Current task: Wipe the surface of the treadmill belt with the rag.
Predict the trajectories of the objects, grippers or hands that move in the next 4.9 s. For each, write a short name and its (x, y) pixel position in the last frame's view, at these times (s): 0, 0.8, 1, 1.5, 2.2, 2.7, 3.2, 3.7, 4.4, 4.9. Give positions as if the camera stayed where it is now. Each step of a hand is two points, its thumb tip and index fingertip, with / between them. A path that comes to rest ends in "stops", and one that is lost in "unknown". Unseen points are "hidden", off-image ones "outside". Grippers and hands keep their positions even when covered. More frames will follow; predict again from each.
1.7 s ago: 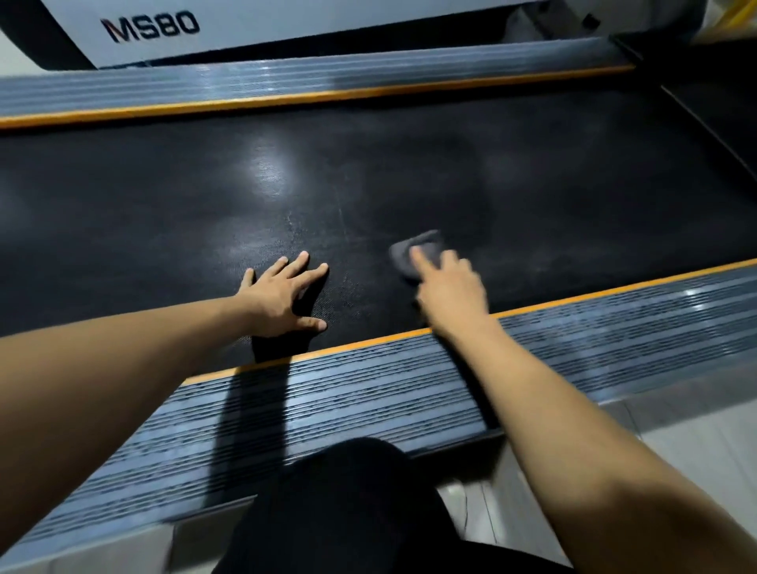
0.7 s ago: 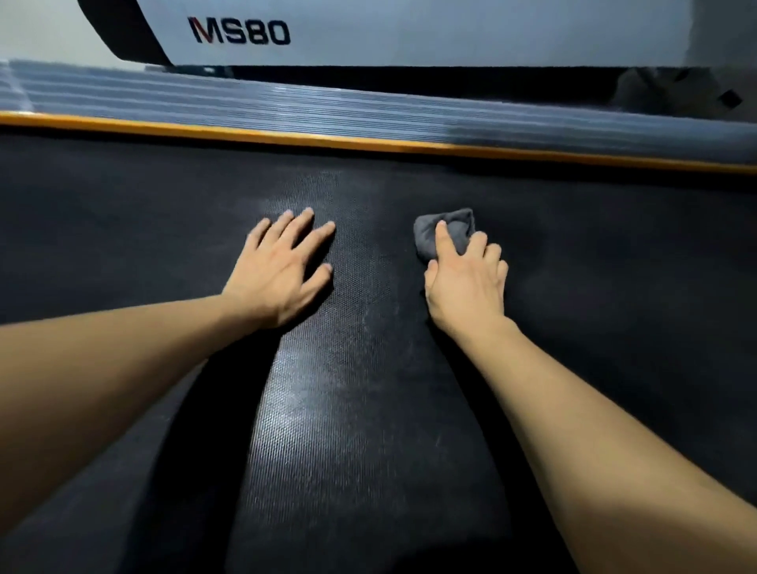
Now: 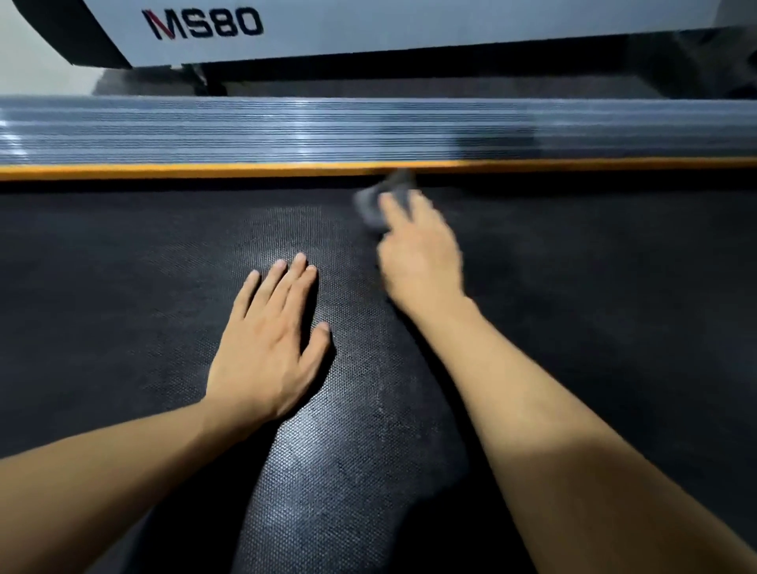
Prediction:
dark grey rag: (388, 204) (475, 212) (331, 252) (370, 293) (349, 357) (536, 368) (370, 433) (308, 539) outside outside
left hand: (323, 323)/(310, 270) (314, 318)/(303, 266) (305, 324)/(293, 269) (303, 321)/(293, 267) (298, 320)/(291, 270) (283, 526)/(278, 437) (218, 573)/(235, 480) (219, 573)/(232, 481) outside/(229, 482) (216, 573)/(230, 482)
right hand: (395, 235)/(394, 196) (457, 240)/(474, 205) (333, 299)/(331, 252) (365, 343)/(377, 292) (343, 414)/(341, 353) (522, 401)/(540, 349) (387, 494)/(379, 434) outside/(303, 529) outside outside/(550, 557)

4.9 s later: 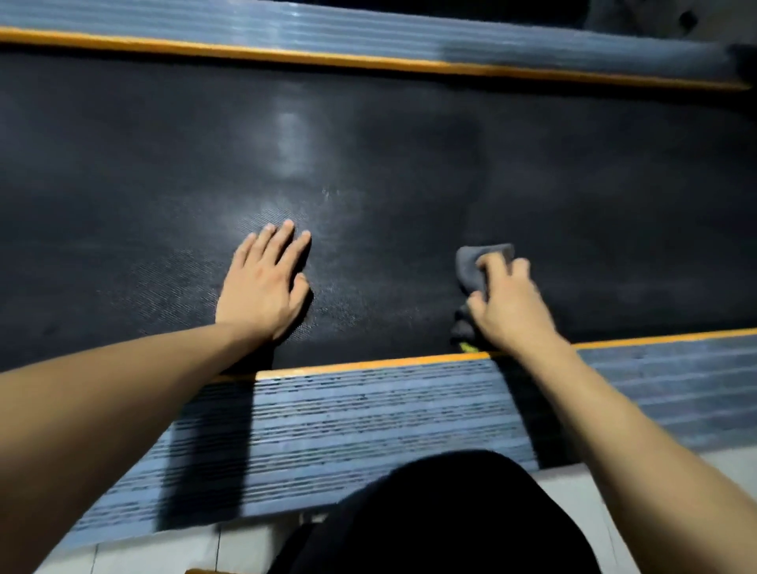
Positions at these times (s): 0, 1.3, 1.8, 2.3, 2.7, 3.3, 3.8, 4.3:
dark grey rag: (483, 275) (227, 90) (329, 79) (370, 107) (243, 136) (376, 153) (180, 174) (385, 179)
left hand: (299, 275)/(301, 235) (202, 183)/(197, 146) (200, 177)/(186, 137) (197, 175)/(182, 138) (181, 171)/(166, 137) (141, 288)/(144, 242) (137, 292)/(143, 247) (137, 291)/(144, 248)
right hand: (474, 296)/(484, 268) (230, 112)/(234, 96) (308, 104)/(320, 86) (363, 129)/(374, 104) (252, 170)/(253, 131) (364, 173)/(378, 141) (181, 215)/(171, 162) (380, 199)/(387, 167)

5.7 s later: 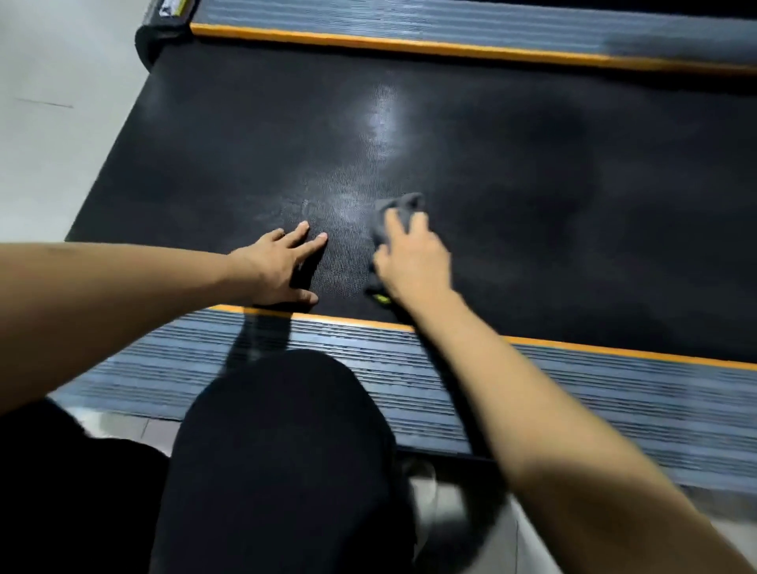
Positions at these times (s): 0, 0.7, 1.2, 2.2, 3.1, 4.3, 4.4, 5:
dark grey rag: (397, 224) (436, 243) (346, 198) (261, 62) (283, 90) (218, 148) (276, 153) (215, 180)
left hand: (318, 300)/(324, 233) (321, 299)/(311, 229) (297, 267)/(302, 223) (273, 156)/(260, 134) (247, 175)/(242, 151) (217, 223)/(204, 201) (213, 232)/(203, 202) (197, 273)/(190, 216)
right hand: (384, 251)/(396, 213) (421, 263)/(440, 224) (336, 221)/(344, 183) (267, 86)/(261, 66) (294, 113)/(286, 88) (233, 177)/(222, 146) (285, 178)/(279, 148) (234, 213)/(219, 182)

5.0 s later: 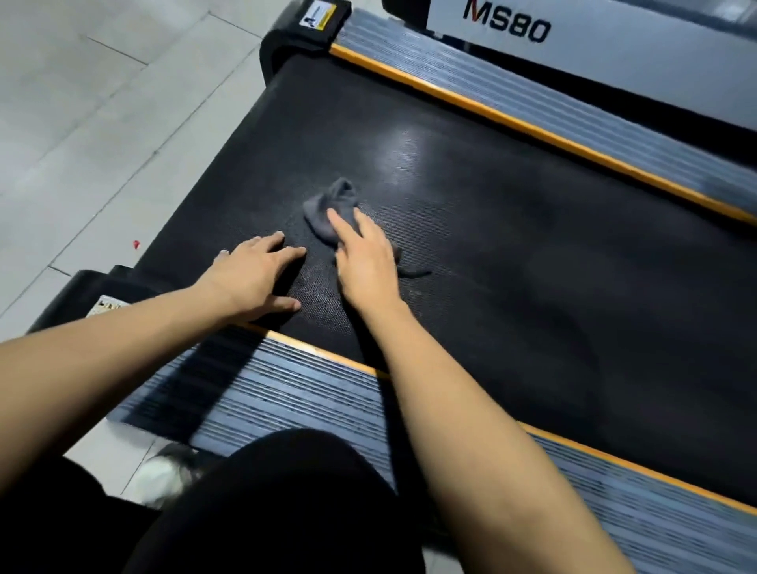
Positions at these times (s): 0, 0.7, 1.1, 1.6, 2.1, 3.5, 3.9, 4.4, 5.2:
dark grey rag: (336, 214) (342, 266) (424, 281) (486, 317) (279, 275) (325, 65) (302, 69) (324, 71) (248, 100)
left hand: (304, 308)/(304, 244) (289, 324)/(286, 243) (277, 335)/(289, 241) (277, 331)/(285, 238) (251, 300)/(263, 226) (272, 192)/(278, 171) (271, 190)/(279, 167) (270, 192)/(277, 168) (264, 195)/(271, 164)
right hand: (345, 251)/(338, 216) (339, 293)/(346, 265) (408, 301)/(427, 277) (463, 333)/(483, 314) (285, 307)/(277, 278) (330, 82)/(324, 62) (311, 88)/(300, 67) (329, 88)/(330, 66) (268, 121)/(250, 100)

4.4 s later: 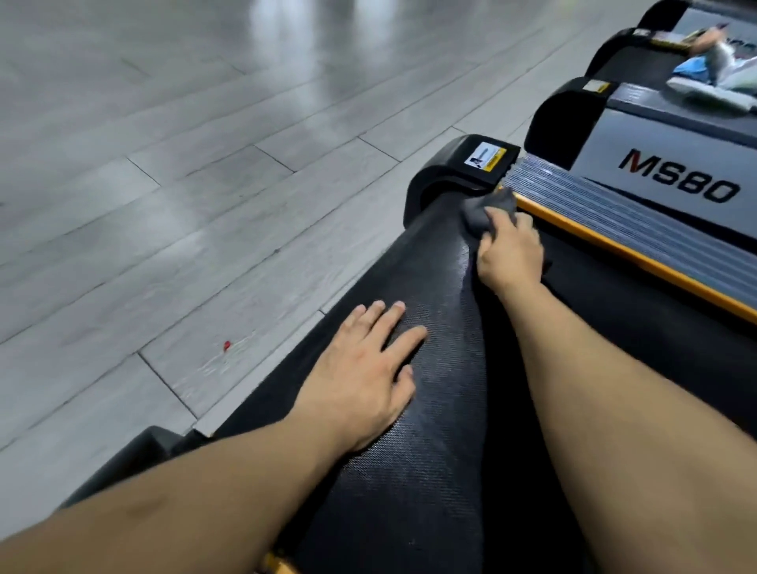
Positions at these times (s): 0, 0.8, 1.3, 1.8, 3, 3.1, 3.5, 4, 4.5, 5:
dark grey rag: (490, 214) (403, 238) (398, 235) (435, 193) (419, 331) (318, 426) (420, 392) (381, 465) (389, 276) (727, 353)
left hand: (412, 365)/(421, 326) (405, 369)/(418, 322) (402, 377)/(410, 328) (397, 380)/(408, 330) (259, 384)/(286, 350) (273, 376)/(297, 344) (347, 423)/(360, 380) (385, 367)/(387, 348) (403, 398)/(405, 349) (403, 396)/(406, 347)
right hand: (493, 233)/(498, 210) (419, 263)/(404, 237) (412, 257)/(394, 240) (443, 207)/(434, 193) (432, 378)/(413, 334) (361, 477)/(318, 433) (458, 440)/(426, 393) (434, 484)/(390, 445) (410, 303)/(389, 275) (693, 387)/(698, 353)

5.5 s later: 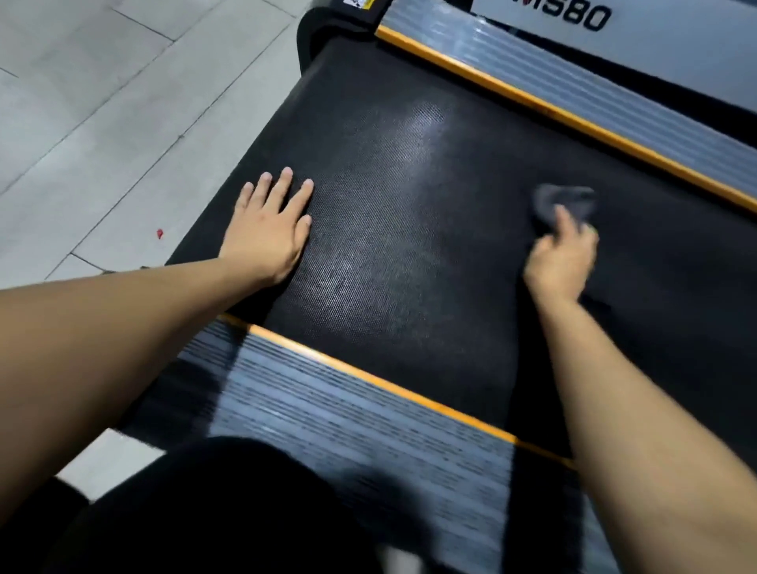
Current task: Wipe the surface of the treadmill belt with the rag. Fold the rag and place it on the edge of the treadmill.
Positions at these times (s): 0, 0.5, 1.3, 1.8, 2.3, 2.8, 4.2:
dark grey rag: (563, 209) (336, 254) (343, 142) (251, 136) (227, 211) outside (101, 424)
left hand: (304, 217)/(304, 183) (246, 278)/(264, 232) (166, 249)/(192, 236) (189, 227)/(188, 211) (162, 233)/(172, 224) outside (38, 470)/(58, 424)
right hand: (547, 241)/(556, 211) (357, 296)/(342, 255) (348, 166)/(340, 137) (270, 163)/(250, 138) (244, 252)/(230, 218) outside (146, 420)/(148, 410)

